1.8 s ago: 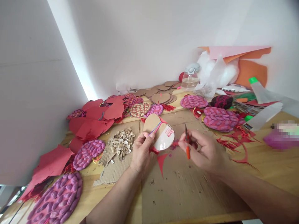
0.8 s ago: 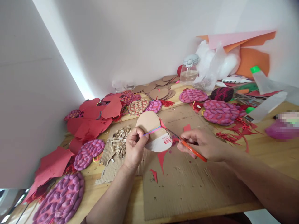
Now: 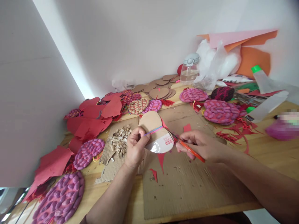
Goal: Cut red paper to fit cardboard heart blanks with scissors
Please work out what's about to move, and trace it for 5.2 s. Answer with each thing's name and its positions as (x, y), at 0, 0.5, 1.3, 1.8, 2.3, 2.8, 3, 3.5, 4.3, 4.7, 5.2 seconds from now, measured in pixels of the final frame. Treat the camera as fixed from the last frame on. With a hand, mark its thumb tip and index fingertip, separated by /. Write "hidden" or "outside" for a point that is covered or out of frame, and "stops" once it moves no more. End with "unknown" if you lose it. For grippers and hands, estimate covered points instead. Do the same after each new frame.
cardboard heart backed with red paper: (156, 131) (157, 133) (158, 133) (155, 132) (165, 146) (156, 135) (150, 133) (152, 143) (156, 149) stops
orange-handled scissors: (185, 145) (184, 145) (183, 145) (181, 145) (183, 134) (179, 138) (186, 143) (187, 169) (188, 175) (186, 177) (186, 177)
left hand: (149, 134)/(143, 139) (151, 135)/(144, 140) (152, 135)/(146, 140) (150, 133)/(143, 139) (160, 141)/(153, 145) (149, 128)/(145, 120) (144, 128)/(141, 119) (149, 135)/(150, 124) (155, 141)/(157, 131) stops
right hand: (173, 149)/(181, 153) (172, 149)/(179, 153) (172, 146)/(180, 153) (172, 150)/(183, 152) (174, 142)/(179, 139) (170, 142)/(174, 145) (178, 147)/(182, 153) (180, 180)/(190, 176) (182, 190)/(189, 183) (181, 192)/(189, 186) (180, 190)/(189, 187)

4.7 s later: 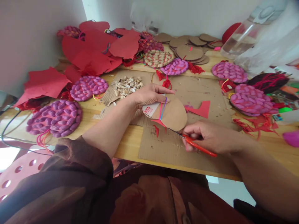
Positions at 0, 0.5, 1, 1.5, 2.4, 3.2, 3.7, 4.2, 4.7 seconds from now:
cardboard heart backed with red paper: (165, 112) (165, 113) (165, 110) (165, 107) (166, 110) (166, 106) stops
orange-handled scissors: (192, 142) (190, 142) (189, 139) (190, 137) (189, 139) (191, 137) (188, 136) (188, 134) (187, 133)
left hand: (170, 102)/(176, 94) (169, 102)/(175, 94) (169, 100)/(174, 93) (169, 97)/(174, 90) (169, 100)/(174, 93) (169, 96)/(172, 89) (169, 97)/(172, 89) (168, 96)/(171, 88) (168, 95)/(170, 87)
right hand: (183, 150)/(189, 149) (182, 149)/(188, 151) (181, 146)/(188, 148) (181, 145)/(186, 144) (182, 148)/(184, 147) (180, 144)/(185, 143) (179, 142)/(185, 143) (178, 141)/(185, 142) (177, 138)/(188, 140)

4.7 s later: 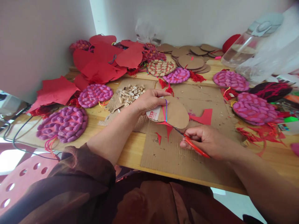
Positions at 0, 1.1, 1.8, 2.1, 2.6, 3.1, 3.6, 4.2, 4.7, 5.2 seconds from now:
cardboard heart backed with red paper: (169, 113) (171, 115) (171, 108) (170, 104) (171, 107) (171, 111) (171, 113) (171, 116) (170, 111) (172, 95)
orange-handled scissors: (189, 141) (188, 141) (189, 140) (190, 137) (190, 135) (190, 137) (189, 137) (190, 139) (189, 138) (201, 117)
left hand: (170, 103)/(172, 95) (172, 105)/(176, 98) (171, 99)/(172, 92) (167, 96)/(169, 88) (169, 99)/(171, 91) (171, 103)/(173, 96) (171, 104)/(173, 99) (172, 106)/(176, 102) (169, 102)/(173, 97) (167, 89)/(164, 82)
right hand: (179, 147)/(191, 149) (178, 146)/(189, 150) (177, 143)/(191, 146) (180, 141)/(192, 143) (181, 142)/(192, 142) (180, 143)/(191, 145) (180, 144)/(190, 146) (181, 144)/(191, 147) (181, 143)/(193, 147) (188, 120)/(194, 124)

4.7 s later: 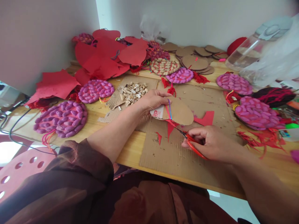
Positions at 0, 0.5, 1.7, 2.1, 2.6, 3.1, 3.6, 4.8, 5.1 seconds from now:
cardboard heart backed with red paper: (172, 111) (175, 95) (176, 96) (183, 109) (185, 103) (176, 110) (181, 104) (185, 112) (184, 112)
orange-handled scissors: (189, 139) (203, 119) (209, 114) (228, 111) (221, 111) (207, 117) (223, 109) (244, 124) (233, 121)
left hand: (171, 102)/(175, 98) (170, 88)/(167, 81) (172, 94)/(175, 89) (180, 109)/(188, 106) (177, 78)/(179, 82) (183, 87)/(176, 94) (189, 99)/(181, 94) (188, 108)/(181, 99) (186, 108)/(182, 101)
right hand: (181, 144)/(193, 148) (190, 121)/(195, 125) (192, 108)/(193, 112) (201, 109)/(207, 110) (202, 103)/(203, 115) (187, 113)/(195, 123) (205, 102)/(205, 108) (226, 128)/(256, 128) (218, 127)/(248, 128)

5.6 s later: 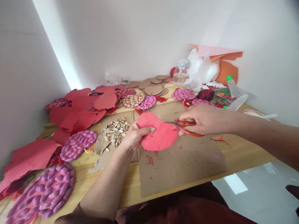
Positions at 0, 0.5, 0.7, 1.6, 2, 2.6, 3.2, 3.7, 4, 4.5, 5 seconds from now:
cardboard heart backed with red paper: (157, 133) (157, 133) (157, 133) (152, 125) (155, 129) (156, 129) stops
orange-handled scissors: (185, 126) (183, 126) (183, 126) (171, 116) (173, 117) (175, 116) (178, 113) (178, 114) (178, 114) stops
left hand: (156, 130)/(152, 125) (157, 130)/(153, 124) (157, 130)/(153, 124) (152, 121)/(149, 119) (148, 118)/(147, 119) (152, 120)/(150, 120) (149, 117)/(149, 120) (152, 122)/(150, 121) stops
right hand: (180, 132)/(193, 129) (183, 128)/(196, 126) (183, 128)/(196, 127) (162, 118)/(166, 119) (163, 120)/(167, 119) (164, 117)/(169, 118) (168, 115)/(172, 114) (168, 115)/(172, 114) stops

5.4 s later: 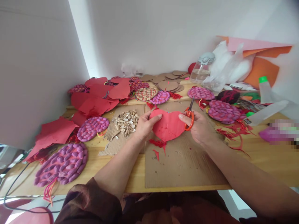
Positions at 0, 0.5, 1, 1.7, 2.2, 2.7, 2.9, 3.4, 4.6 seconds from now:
cardboard heart backed with red paper: (168, 124) (166, 124) (168, 125) (169, 122) (170, 115) (167, 117) (167, 115) (164, 114) (157, 103)
left hand: (163, 115)/(160, 115) (161, 114)/(159, 114) (163, 115)/(159, 116) (154, 108)/(157, 116) (165, 117)/(162, 116) (172, 123)/(167, 117) (172, 124)/(167, 117) (169, 120)/(166, 114) (158, 112)/(154, 112)
right hand: (178, 115)/(183, 117) (181, 114)/(183, 116) (183, 111)/(185, 118) (182, 112)/(186, 116) (186, 108)/(187, 114) (179, 115)/(180, 115) (181, 114)/(184, 113) (180, 113)/(182, 115) (178, 115)/(182, 116)

